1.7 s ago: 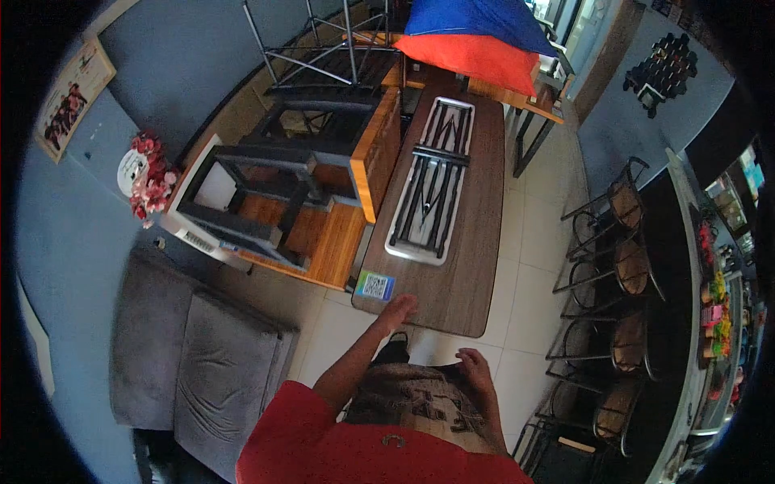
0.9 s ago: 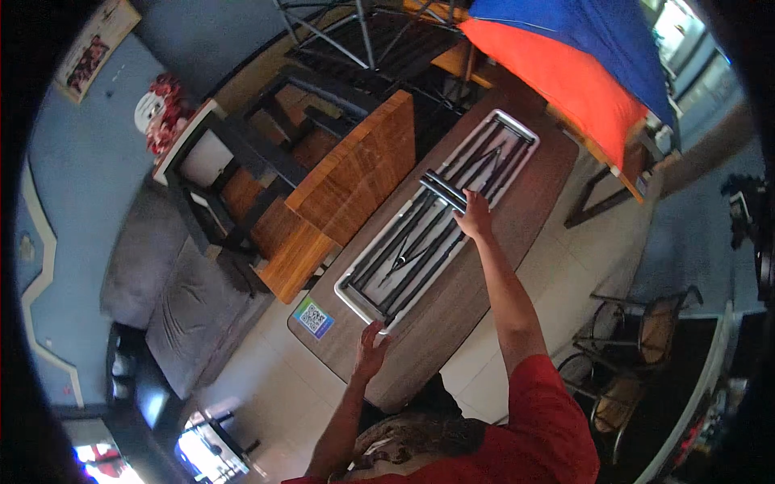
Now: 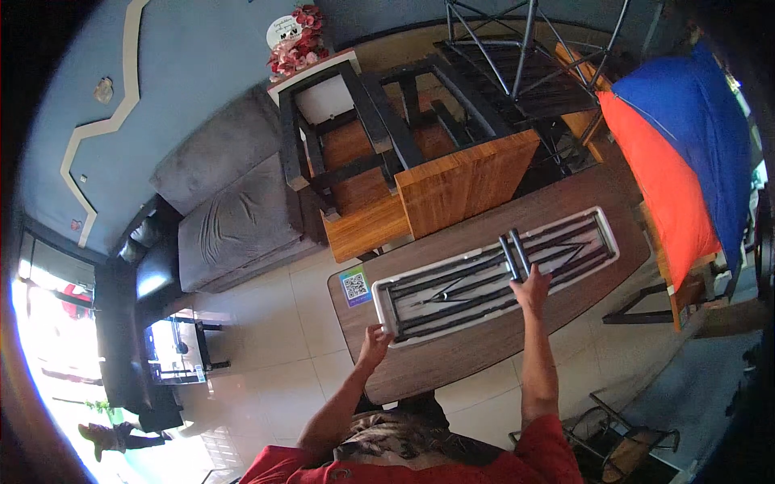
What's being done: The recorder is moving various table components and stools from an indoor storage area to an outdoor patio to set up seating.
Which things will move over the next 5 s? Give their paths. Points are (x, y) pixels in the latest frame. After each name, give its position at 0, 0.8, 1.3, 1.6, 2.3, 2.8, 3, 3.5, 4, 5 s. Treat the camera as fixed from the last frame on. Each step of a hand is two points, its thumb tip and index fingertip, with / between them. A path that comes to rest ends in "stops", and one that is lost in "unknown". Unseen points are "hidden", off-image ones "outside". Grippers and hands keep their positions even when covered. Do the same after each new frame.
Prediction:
white folding bench: (494, 275) (491, 284) (484, 289) (487, 290) (471, 286) (460, 202) (443, 164) (423, 128) (425, 131) (418, 125)
left hand: (391, 334)/(381, 326) (365, 307)/(355, 312) (372, 294)/(360, 292) (378, 290)/(366, 283) (337, 247)/(336, 238) (295, 171)/(298, 154) (291, 158)/(293, 142) (290, 139)/(291, 124) (297, 132)/(298, 117) (297, 120)/(298, 106)
right hand: (517, 283)/(536, 264) (496, 302)/(515, 289) (560, 306)/(555, 313) (555, 305)/(554, 312) (549, 331)/(557, 325) (556, 255)/(573, 254) (540, 180)/(558, 185) (499, 123)/(509, 125) (501, 123)/(507, 128) (484, 124)/(503, 119)

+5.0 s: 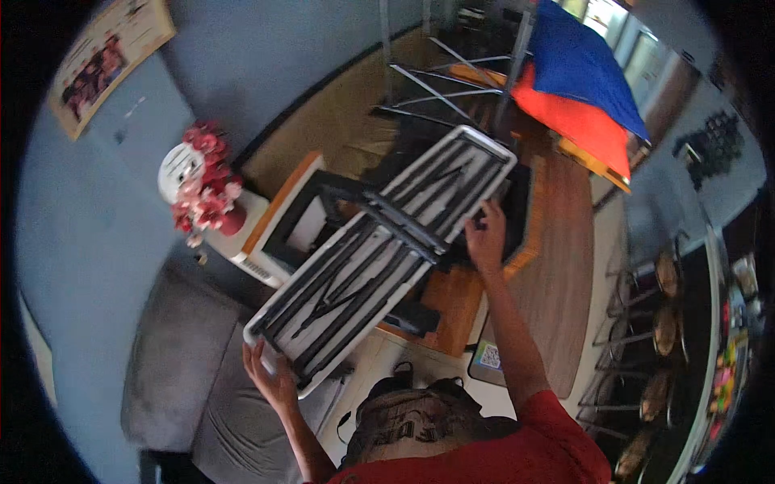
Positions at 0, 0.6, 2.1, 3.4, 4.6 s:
white folding bench: (381, 250) (371, 220) stops
left hand: (276, 359)/(263, 344) (492, 381)/(488, 375) (595, 332)/(591, 333) (578, 292)/(567, 297) (576, 298)/(571, 307)
right hand: (469, 220)/(486, 203) (529, 392)/(532, 386) (634, 337)/(628, 336) (527, 202)/(518, 193) (511, 211)/(498, 205)

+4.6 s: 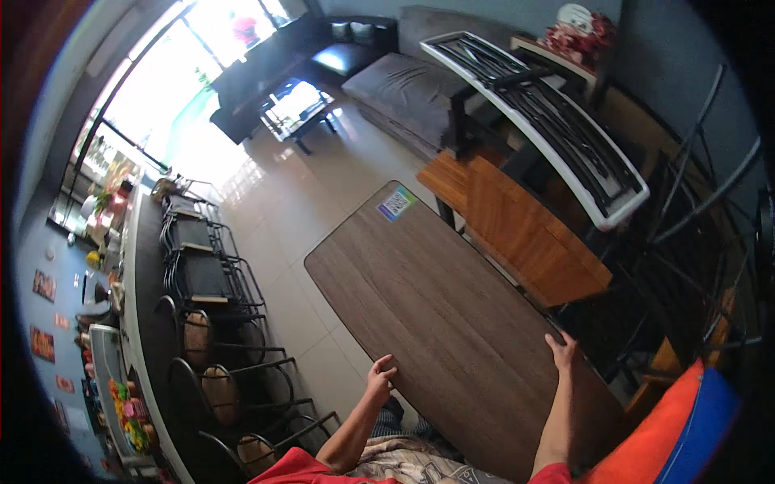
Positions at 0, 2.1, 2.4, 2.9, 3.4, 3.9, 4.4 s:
brown wooden table with QR sticker: (466, 345) (298, 252) (279, 230) (242, 193) (226, 165) (216, 151) (206, 143)
left hand: (396, 369)/(392, 357) (254, 278)/(255, 275) (237, 257)/(237, 256) (206, 212)/(207, 211) (196, 184)/(197, 183) (190, 168)/(190, 167) (185, 159)/(185, 157)
right hand: (548, 335)/(561, 330) (373, 232)/(399, 232) (337, 204)/(359, 204) (277, 163)/(293, 162) (254, 135)/(266, 134) (238, 122)/(248, 121) (222, 116)/(230, 113)

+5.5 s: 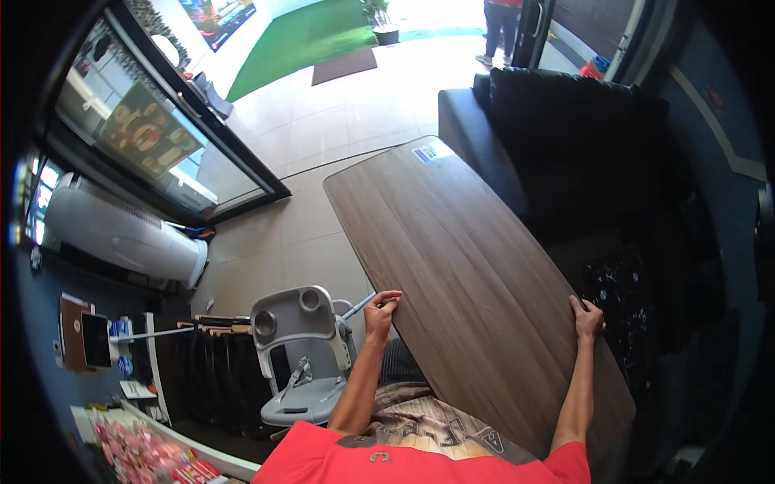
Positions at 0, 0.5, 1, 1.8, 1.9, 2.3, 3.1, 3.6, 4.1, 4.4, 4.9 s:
brown wooden table with QR sticker: (478, 296) (451, 244) (441, 197) (393, 125) (388, 118) (384, 92) (395, 59) (420, 52) (437, 44) (446, 39) (463, 35)
left hand: (398, 298)/(400, 292) (370, 244)/(373, 239) (364, 197)/(367, 192) (335, 127)/(337, 123) (334, 120)/(335, 118) (335, 95)/(337, 91) (359, 56)/(361, 54) (388, 47)/(389, 45) (411, 37)/(410, 36) (421, 32)/(421, 31) (435, 28)/(435, 26)
right hand: (572, 297)/(584, 301) (542, 256)/(557, 265) (526, 216)/(539, 229) (462, 138)/(478, 151) (455, 130)/(470, 142) (441, 102)/(455, 113) (435, 69)/(445, 78) (454, 64)/(462, 73) (468, 55)/(474, 62) (476, 50)/(481, 58) (492, 48)/(498, 56)

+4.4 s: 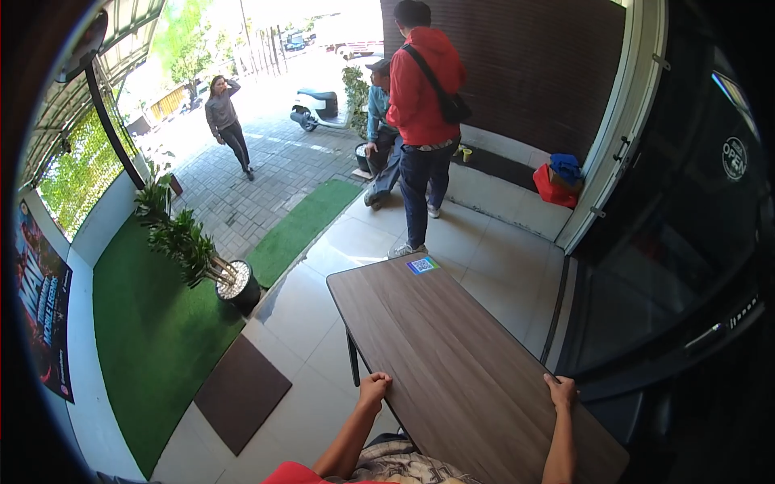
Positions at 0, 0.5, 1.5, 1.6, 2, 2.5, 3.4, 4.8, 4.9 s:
brown wooden table with QR sticker: (466, 378) (464, 326) (448, 266) (448, 262) (453, 253) (457, 261) (461, 268) (471, 251) (470, 243)
left hand: (389, 380)/(391, 380) (394, 339)/(395, 339) (395, 293)/(397, 291) (397, 291)/(399, 290) (412, 287)/(413, 285) (429, 300)/(429, 296) (417, 312)/(418, 311) (475, 215)/(464, 216) (477, 210)/(466, 211)
right hand: (546, 377)/(556, 380) (541, 333)/(552, 337) (517, 253)/(527, 257) (514, 249)/(524, 253) (510, 235)/(518, 237) (515, 235)/(520, 239) (514, 246)/(521, 245) (486, 307)/(468, 309) (487, 298)/(470, 301)

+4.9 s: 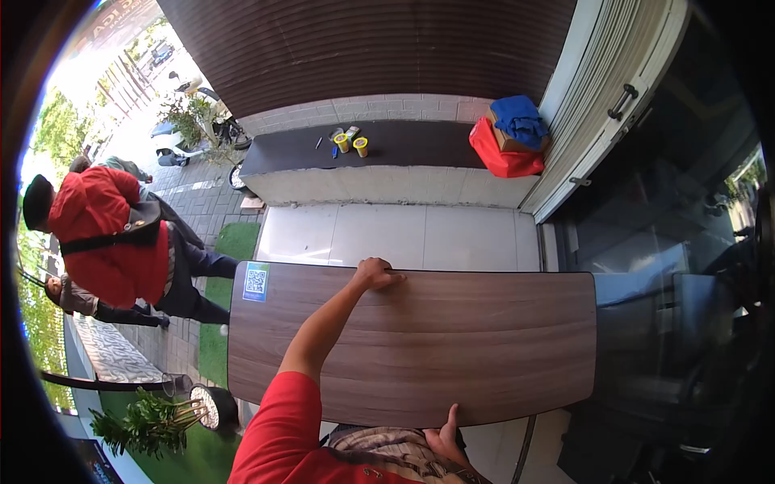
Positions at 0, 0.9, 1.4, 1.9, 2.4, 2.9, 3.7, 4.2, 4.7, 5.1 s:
brown wooden table with QR sticker: (412, 344) (395, 237) (394, 232) (408, 231) (598, 299) stops
left hand: (404, 279)/(389, 274) (391, 193)/(381, 194) (384, 190)/(375, 191) (379, 196)/(371, 196) (412, 286)/(418, 258) (454, 336)/(457, 329) (532, 446)/(527, 443) (568, 482)/(562, 478) (621, 465)/(616, 465) (681, 441)/(676, 441)
right hand: (458, 406)/(438, 401) (432, 316)/(424, 317) (430, 312)/(421, 314) (421, 319)/(419, 323) (447, 339)/(459, 345) (443, 470)/(443, 467) outside outside outside outside

